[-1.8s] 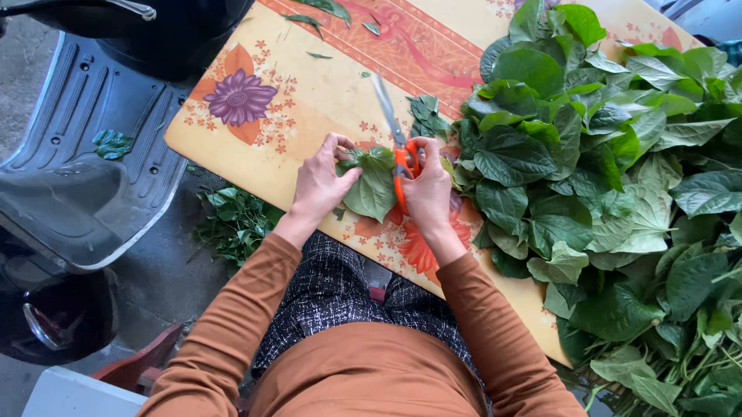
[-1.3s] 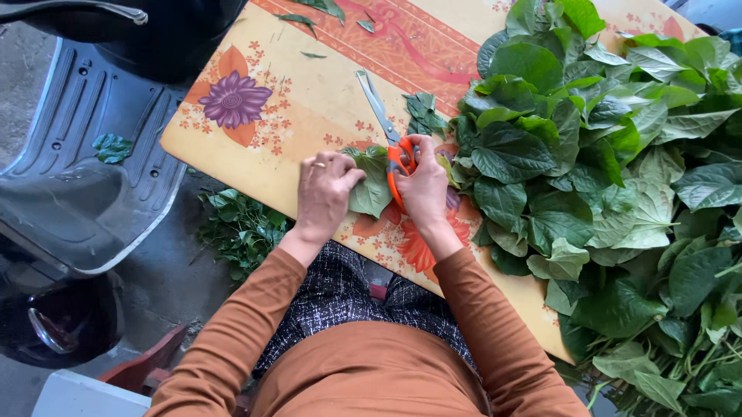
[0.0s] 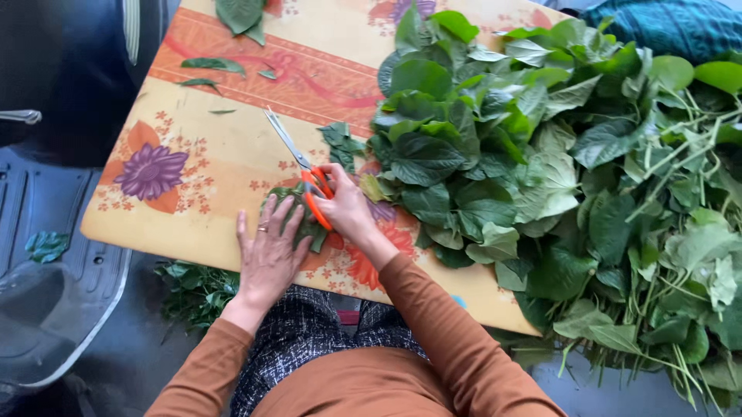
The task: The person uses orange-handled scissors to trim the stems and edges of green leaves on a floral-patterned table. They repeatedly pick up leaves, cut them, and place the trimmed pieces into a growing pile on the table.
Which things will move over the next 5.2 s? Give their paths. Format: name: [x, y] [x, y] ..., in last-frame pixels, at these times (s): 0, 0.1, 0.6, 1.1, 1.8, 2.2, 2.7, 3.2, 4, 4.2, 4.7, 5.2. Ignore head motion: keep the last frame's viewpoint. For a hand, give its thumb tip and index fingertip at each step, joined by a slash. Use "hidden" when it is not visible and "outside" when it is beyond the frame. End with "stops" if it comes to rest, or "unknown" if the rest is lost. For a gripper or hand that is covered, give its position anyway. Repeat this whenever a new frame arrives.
orange-handled scissors: [306, 167] [312, 163] [400, 159] [366, 191] [290, 160] [291, 162] [324, 165] [311, 187] [269, 157] [275, 156] [275, 162] [303, 145]
stack of heart-shaped leaves: [297, 218] [299, 215] [304, 215] [281, 211] [287, 220] [286, 219] [292, 212] [288, 215] [280, 218] [281, 217] [283, 217] [276, 214]
broad green leaf: hidden hidden hidden [325, 241] [293, 220] [292, 218] [299, 210] hidden hidden hidden hidden hidden
left hand: [312, 238]/[303, 208] [313, 238]/[303, 209] [313, 239]/[298, 208] [321, 242]/[304, 208] [282, 227]/[261, 197] [282, 226]/[262, 192] [298, 229]/[292, 219] [290, 206]/[276, 183] [286, 206]/[267, 183] [288, 207]/[268, 184] [294, 204]/[271, 183] [296, 206]/[288, 188]
right hand: [309, 194]/[313, 171] [318, 196]/[324, 166] [417, 175]/[418, 153] [341, 230]/[356, 196] [292, 194]/[301, 162] [294, 194]/[303, 163] [308, 188]/[322, 160] [305, 219]/[316, 194] [281, 191]/[289, 156] [284, 190]/[291, 155] [293, 197]/[292, 157] [289, 180]/[308, 143]

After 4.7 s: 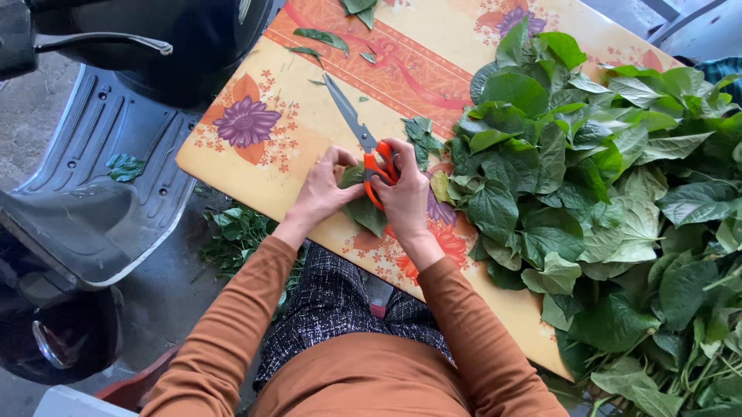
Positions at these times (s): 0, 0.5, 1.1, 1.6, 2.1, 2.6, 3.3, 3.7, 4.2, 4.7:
orange-handled scissors: [366, 141] [408, 131] [406, 231] [403, 225] [410, 224] [419, 217] [463, 182] [446, 194] [413, 230] [412, 230]
stack of heart-shaped leaves: [362, 195] [359, 189] [355, 155] [361, 159] [367, 167] [376, 185] [391, 194] [369, 175] [363, 162] [362, 159]
left hand: [370, 186]/[354, 161] [376, 187]/[370, 169] [363, 150]/[354, 135] [370, 154]/[361, 137] [373, 161]/[366, 148] [385, 182]/[380, 168] [357, 185]/[384, 184] [383, 181]/[370, 166] [376, 171]/[372, 155] [374, 172]/[368, 151]
right hand: [372, 178]/[385, 140] [384, 161]/[413, 131] [392, 257]/[399, 222] [393, 243]/[390, 227] [392, 240]/[396, 231] [403, 235]/[407, 225] [417, 200]/[441, 186] [415, 219]/[432, 190] [395, 266]/[410, 223] [394, 263]/[406, 225]

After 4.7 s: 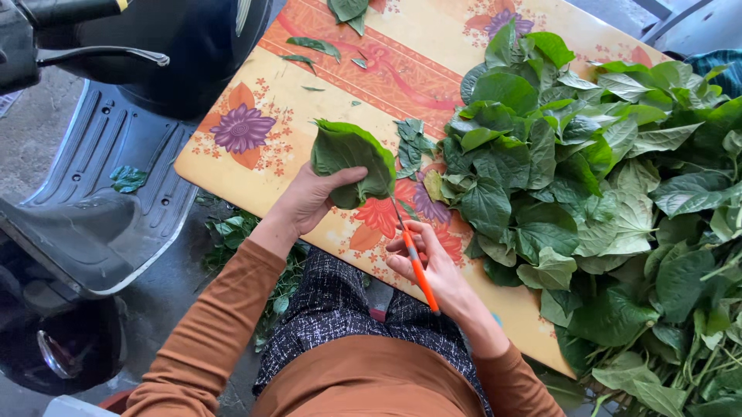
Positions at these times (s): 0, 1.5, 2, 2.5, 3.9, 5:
orange-handled scissors: [405, 229] hidden hidden [396, 267] [443, 190] [470, 250]
stack of heart-shaped leaves: [354, 162] [341, 16] [337, 10] stops
long leaf strips: [314, 46] [314, 46] [314, 46] [254, 74] hidden hidden
left hand: [365, 174]/[359, 155] [349, 7]/[351, 17] outside/[376, 4] [285, 105]/[288, 97] [286, 262]/[282, 250] [373, 199]/[384, 157]

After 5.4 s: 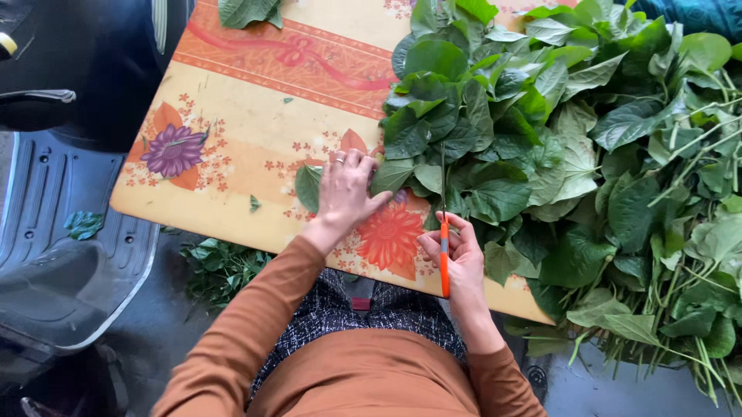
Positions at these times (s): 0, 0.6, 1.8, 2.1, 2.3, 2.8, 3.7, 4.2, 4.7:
orange-handled scissors: [444, 220] [416, 183] [416, 161] [442, 153] [430, 188] [426, 266] [431, 253] stops
pale green leaf: [392, 175] [374, 201] [180, 241] [196, 259] [261, 273] hidden hidden hidden hidden
dark green leaf: hidden hidden hidden [358, 158] [375, 199] [377, 204] [359, 208] [322, 226] [316, 218]
left hand: [381, 193]/[371, 174] [364, 213]/[347, 202] [182, 251]/[144, 233] [192, 270]/[156, 265] [215, 255]/[180, 240] [360, 184]/[361, 177] [347, 205]/[340, 179] [307, 217]/[290, 186] [300, 204]/[289, 179]
right hand: [419, 240]/[439, 213] [385, 209]/[396, 188] [381, 165]/[412, 139] [406, 169]/[413, 152] [401, 206]/[426, 176] [438, 294]/[440, 253] [357, 204]/[370, 173] [333, 224]/[335, 194] [383, 198]/[380, 161]

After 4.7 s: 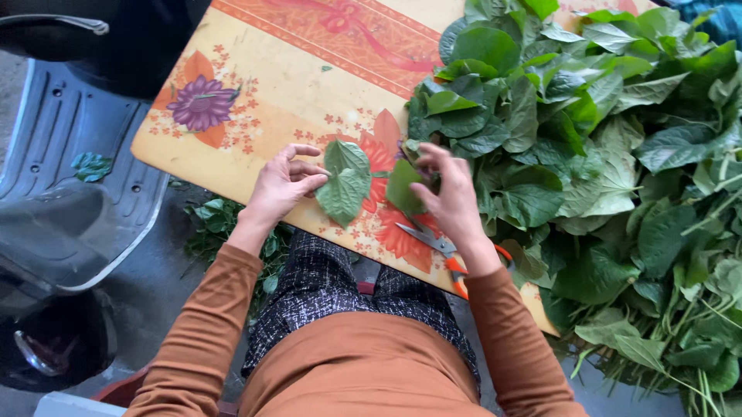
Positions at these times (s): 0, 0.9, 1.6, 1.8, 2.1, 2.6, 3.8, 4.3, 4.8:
small oval green leaf: [345, 160] [345, 160] [291, 235] hidden hidden hidden hidden hidden hidden
dark green leaf: [342, 197] [324, 191] [281, 245] hidden hidden hidden hidden hidden hidden
bright green leaf: [405, 188] [398, 165] [395, 182] [348, 208] [363, 187] [366, 186] [357, 178] hidden hidden
heart-shaped green leaf: hidden hidden hidden hidden hidden hidden [348, 228] [357, 188] [361, 186]
left hand: [327, 179]/[319, 152] [397, 181]/[388, 177] [300, 232]/[281, 201] [343, 210]/[313, 162] [356, 184]/[345, 152] [345, 197]/[365, 182] [341, 211]/[330, 179] [341, 175]/[343, 143] [341, 178]/[342, 151]
right hand: [414, 186]/[419, 148] [407, 189]/[428, 154] [400, 189]/[440, 132] [356, 215]/[364, 136] [373, 171]/[380, 116] [440, 121]/[452, 86] [360, 227]/[361, 201] [369, 192]/[366, 159] [378, 190]/[373, 157]

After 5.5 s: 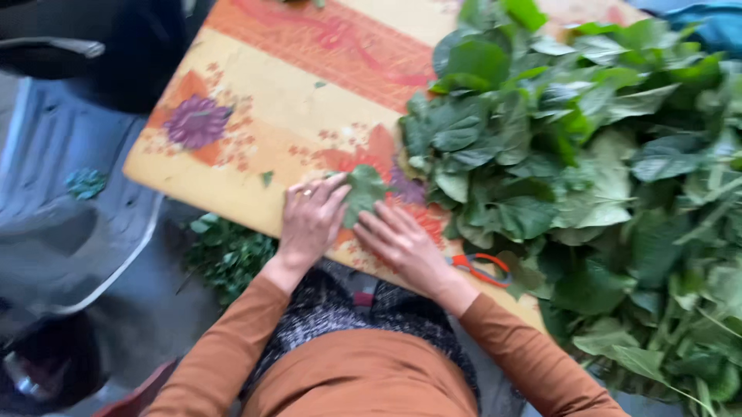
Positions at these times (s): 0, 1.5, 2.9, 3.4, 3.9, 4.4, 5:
rounded green leaf: hidden hidden [416, 172] [361, 227] [353, 201] [353, 201] [363, 200]
left hand: [345, 204]/[351, 186] [343, 190]/[333, 165] [368, 201]/[361, 172] [362, 217]/[348, 185] [340, 195]/[332, 168] [342, 197]/[343, 169] [352, 198]/[358, 170]
right hand: [372, 243]/[355, 229] [365, 182]/[369, 165] [425, 169]/[423, 156] [369, 203]/[371, 182] [356, 177]/[363, 156] [356, 177]/[367, 156] [491, 161]/[506, 130]

